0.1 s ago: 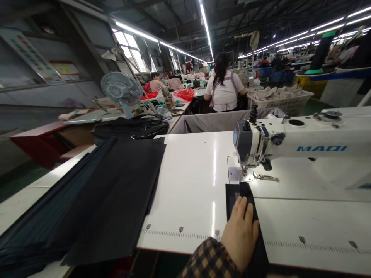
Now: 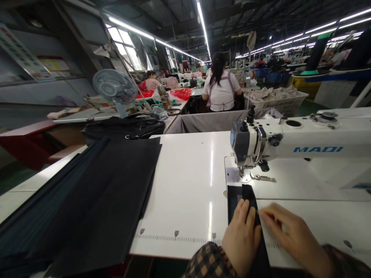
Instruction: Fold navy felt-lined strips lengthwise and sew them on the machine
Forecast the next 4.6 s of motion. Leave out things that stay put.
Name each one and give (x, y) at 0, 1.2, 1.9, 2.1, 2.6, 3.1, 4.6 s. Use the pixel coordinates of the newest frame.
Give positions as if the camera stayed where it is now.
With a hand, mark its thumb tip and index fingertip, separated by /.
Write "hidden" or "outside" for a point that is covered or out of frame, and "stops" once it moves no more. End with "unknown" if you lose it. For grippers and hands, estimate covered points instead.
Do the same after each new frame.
navy fabric strip with grey felt lining: (260, 251) (261, 245) (264, 248) (267, 251) (256, 239) (261, 244) (256, 217)
left hand: (256, 228)/(257, 209) (264, 231)/(260, 206) (244, 211)/(246, 204) (247, 212)/(248, 195) (239, 197)/(239, 201) (245, 208)/(247, 193) (245, 188)/(245, 180)
right hand: (262, 220)/(259, 221) (261, 207)/(248, 195) (259, 214)/(249, 195) (260, 214)/(250, 195) (258, 213)/(250, 196) (258, 214)/(250, 196) (251, 192)/(243, 178)

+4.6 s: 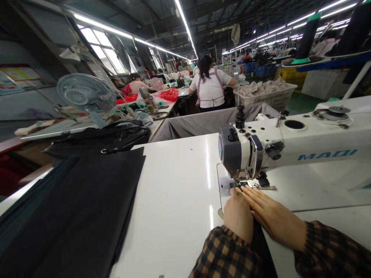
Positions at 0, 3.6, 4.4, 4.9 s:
navy fabric strip with grey felt lining: (261, 247) outside (251, 210) (247, 193)
left hand: (245, 207)/(244, 194) (248, 241)/(247, 216) (250, 239)/(248, 214) (249, 215)/(248, 198)

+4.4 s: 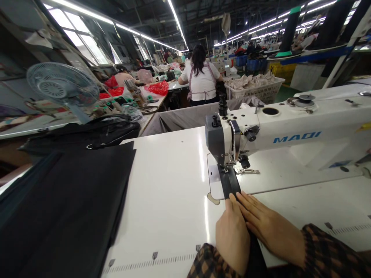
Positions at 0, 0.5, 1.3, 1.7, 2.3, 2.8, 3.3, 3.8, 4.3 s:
navy fabric strip with grey felt lining: (235, 193) (231, 179) (229, 186) (230, 186) (231, 176) (228, 176) (234, 192) stops
left hand: (233, 217)/(233, 197) (233, 197)/(233, 183) (226, 216)/(229, 195) (233, 225)/(234, 205) (232, 196)/(233, 182) (229, 202)/(229, 185) (235, 232)/(244, 227) (244, 239)/(248, 240) (232, 212)/(241, 203)
right hand: (248, 222)/(235, 203) (246, 218)/(233, 201) (243, 219)/(232, 201) (249, 227)/(234, 208) (247, 218)/(233, 199) (244, 217)/(233, 198) (256, 233)/(244, 227) (255, 236)/(246, 234) (252, 233)/(242, 231)

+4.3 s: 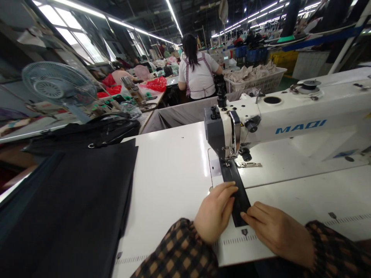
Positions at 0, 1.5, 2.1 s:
navy fabric strip with grey felt lining: (237, 187) (228, 171) (229, 170)
left hand: (233, 204)/(242, 196) (228, 184)/(232, 180) (223, 180)/(229, 177)
right hand: (254, 224)/(244, 223) (238, 184)/(234, 184) (242, 179)/(233, 179)

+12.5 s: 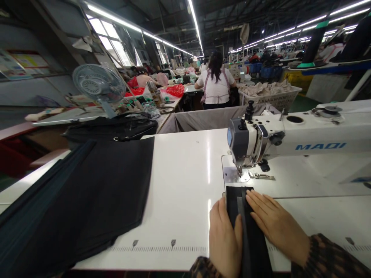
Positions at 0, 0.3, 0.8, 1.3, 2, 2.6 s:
navy fabric strip with grey felt lining: (252, 243) (262, 249) (263, 253) (263, 245) (257, 223) (259, 232)
left hand: (236, 216)/(230, 199) (240, 215)/(241, 203) (243, 213)/(242, 193) (244, 209)/(243, 191) (244, 193)/(242, 181) (244, 206)/(245, 192)
right hand: (256, 215)/(246, 199) (254, 215)/(246, 197) (256, 215)/(246, 195) (258, 215)/(247, 195) (252, 196)/(242, 181) (256, 210)/(246, 192)

